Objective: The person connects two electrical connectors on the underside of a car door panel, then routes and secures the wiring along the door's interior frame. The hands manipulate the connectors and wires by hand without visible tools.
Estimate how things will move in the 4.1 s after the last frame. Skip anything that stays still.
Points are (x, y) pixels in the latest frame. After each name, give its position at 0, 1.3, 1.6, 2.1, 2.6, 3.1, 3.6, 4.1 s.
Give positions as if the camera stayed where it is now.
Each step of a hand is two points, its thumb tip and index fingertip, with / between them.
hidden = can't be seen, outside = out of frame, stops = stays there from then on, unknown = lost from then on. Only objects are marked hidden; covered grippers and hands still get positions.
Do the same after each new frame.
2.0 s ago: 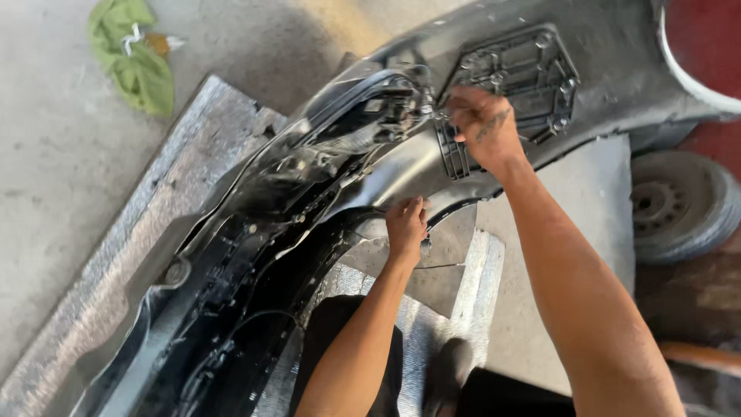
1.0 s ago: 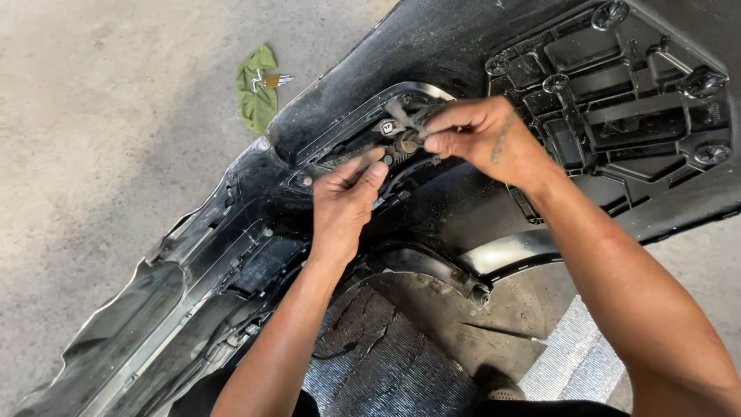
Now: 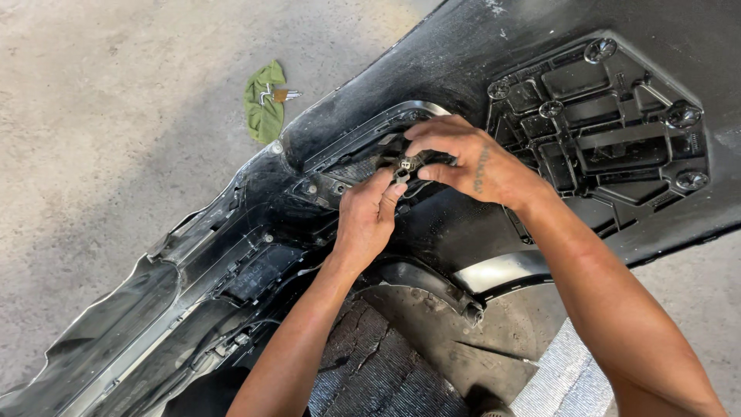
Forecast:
grey wire plug with white insert: (410, 163) (437, 171) (437, 176) (436, 178) (433, 174) (428, 180) (430, 171) (434, 179)
dark grey wire connector socket: (401, 176) (421, 182) stops
left hand: (402, 181)/(399, 175) (419, 192)/(417, 179) (417, 193)/(420, 175) (411, 192)/(415, 176) (411, 189)/(408, 175) (415, 192)/(409, 185) (416, 181)/(414, 172) (419, 188)/(415, 189)
right hand: (423, 178)/(411, 153) (450, 178)/(431, 162) (450, 180)/(433, 165) (451, 182)/(432, 167) (446, 178)/(431, 164) (438, 185)/(425, 170) (439, 179)/(433, 160) (440, 186)/(438, 170)

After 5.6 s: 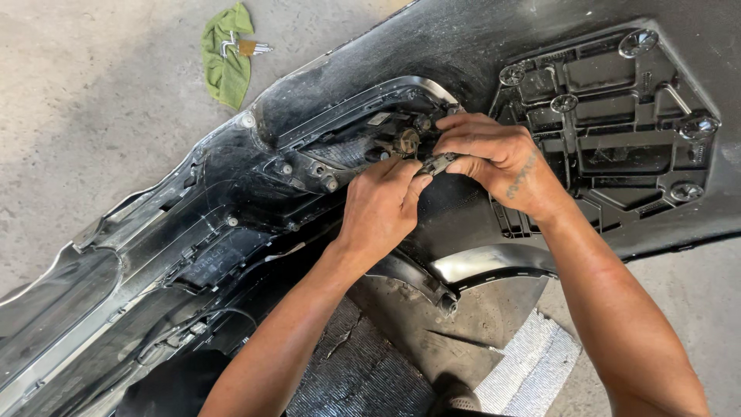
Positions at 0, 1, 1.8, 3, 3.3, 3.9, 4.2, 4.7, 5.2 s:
grey wire plug with white insert: (439, 163) (434, 161) (501, 137) (457, 162) (428, 167) (425, 168) (436, 161) (456, 157) (463, 161)
dark grey wire connector socket: (425, 169) (421, 168) (397, 161) (434, 173) (408, 172) (407, 176) (411, 174) (435, 172) (431, 181)
left hand: (425, 179)/(418, 169) (418, 176)/(412, 165) (394, 172)/(393, 167) (436, 184)/(428, 163) (425, 179)/(415, 174) (419, 180)/(417, 165) (424, 179)/(416, 155) (426, 186)/(429, 171) (422, 189)/(434, 172)
right hand: (443, 171)/(440, 151) (440, 171)/(437, 146) (479, 142)/(468, 109) (463, 167)/(446, 151) (443, 175)/(428, 149) (441, 163)/(431, 156) (457, 152)/(447, 149) (478, 144)/(467, 143) (482, 147)/(469, 146)

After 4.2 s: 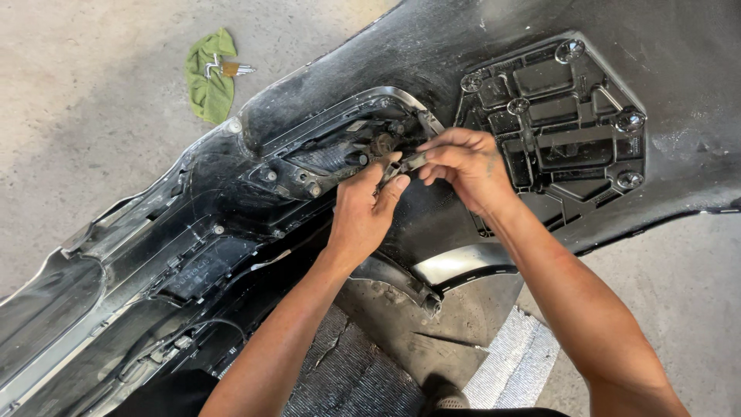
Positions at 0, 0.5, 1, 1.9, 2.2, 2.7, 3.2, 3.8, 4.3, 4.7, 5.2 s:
grey wire plug with white insert: (415, 161) (432, 157) (439, 160) (447, 155) (440, 157) (426, 163) (418, 164) (407, 172) (409, 170) (414, 177) (422, 183)
dark grey wire connector socket: (393, 171) (414, 169) (411, 177) (416, 170) (414, 171) (407, 172) (402, 172) (395, 176) (397, 174) (405, 180) (411, 187)
left hand: (404, 175)/(396, 155) (407, 182)/(408, 169) (403, 185)/(413, 169) (412, 182)/(411, 169) (406, 181)/(408, 164) (401, 182)/(404, 164) (398, 180)/(396, 165) (392, 185)/(390, 175) (394, 183)/(391, 174) (402, 190)/(395, 191) (409, 196)/(404, 195)
right hand: (433, 152)/(424, 150) (451, 145)/(441, 144) (455, 146)/(444, 146) (459, 144)/(444, 147) (453, 143)/(437, 147) (443, 150)/(431, 148) (434, 152)/(426, 150) (422, 164)/(415, 163) (423, 165)/(416, 165) (426, 172)/(421, 171) (430, 177)/(426, 174)

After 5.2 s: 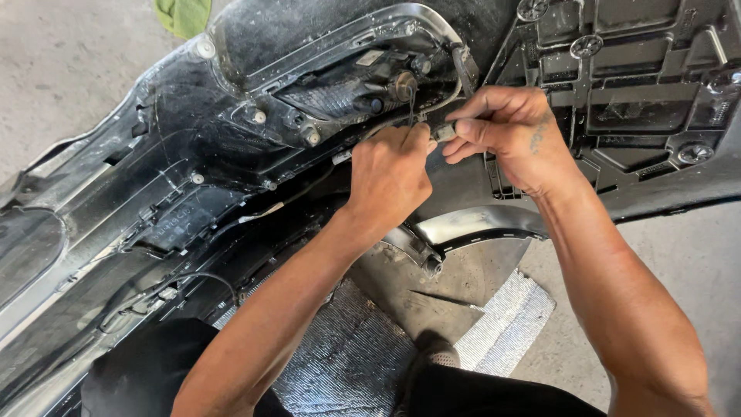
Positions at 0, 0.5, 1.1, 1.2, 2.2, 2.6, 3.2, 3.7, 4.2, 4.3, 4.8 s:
grey wire plug with white insert: (445, 132) (437, 122) (439, 96) (440, 93) (445, 83) (448, 78) (476, 64) (444, 88) (438, 59) (418, 63) (438, 69)
dark grey wire connector socket: (431, 137) hidden hidden hidden hidden (411, 88) (419, 83) (403, 75) (422, 111) (399, 80) (441, 81)
left hand: (428, 148)/(422, 146) (418, 153)/(414, 144) (427, 116)/(420, 122) (428, 117)/(420, 122) (431, 114)/(424, 118) (432, 98)/(430, 95) (426, 94)/(417, 104) (413, 90)/(411, 93) (432, 121)/(423, 119) (407, 97)/(405, 94) (338, 178)/(347, 162)
right hand: (456, 126)/(451, 120) (448, 111)/(446, 115) (461, 76)/(439, 105) (459, 73)/(437, 103) (466, 75)/(445, 99) (474, 76)/(438, 72) (503, 54)/(472, 53) (463, 65)/(445, 89) (510, 62)/(503, 36) (544, 45)/(547, 13) (383, 211)/(393, 166)

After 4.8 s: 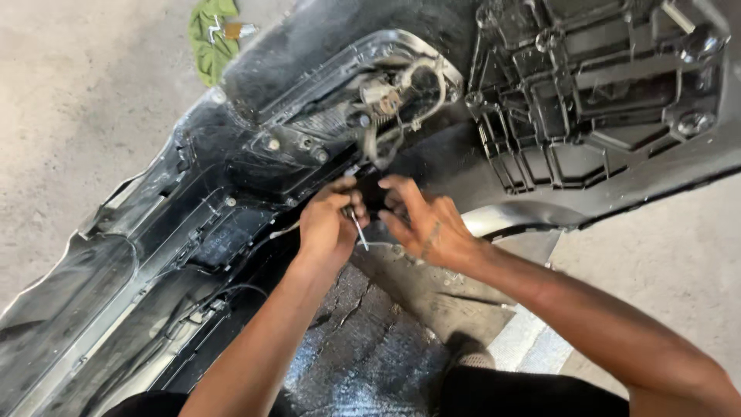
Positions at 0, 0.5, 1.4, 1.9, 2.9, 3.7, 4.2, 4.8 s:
silver L-shaped hex key: (359, 229) (387, 212) (394, 234) (395, 235) (356, 305) (347, 312) stops
left hand: (346, 195)/(354, 180) (368, 203)/(378, 188) (390, 198)/(405, 190) (392, 204)/(404, 202) (368, 272)/(369, 283) (359, 287)/(366, 287) stops
right hand: (383, 219)/(385, 177) (410, 220)/(398, 190) (404, 216)/(400, 204) (404, 218)/(401, 211) (468, 102)/(471, 88) (460, 103)/(461, 93) (464, 105)/(463, 94) (463, 99)/(465, 95)

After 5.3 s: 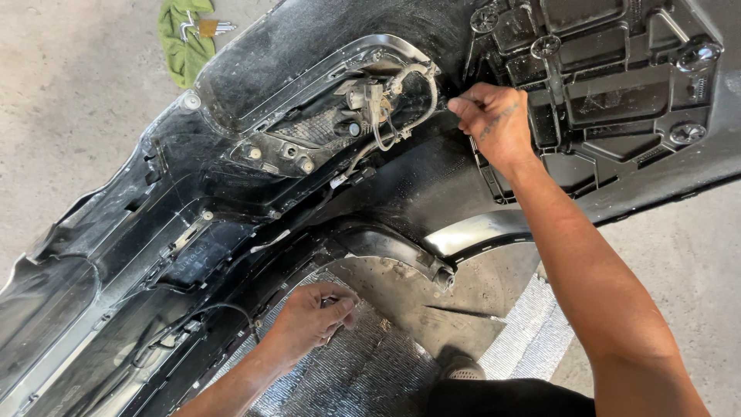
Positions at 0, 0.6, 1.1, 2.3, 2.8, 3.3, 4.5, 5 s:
silver L-shaped hex key: (333, 328) (334, 325) (335, 305) hidden hidden hidden (384, 316) (362, 278)
left hand: (351, 303)/(356, 301) (351, 304)/(358, 301) (353, 305)/(358, 301) (416, 381)/(442, 356) unknown

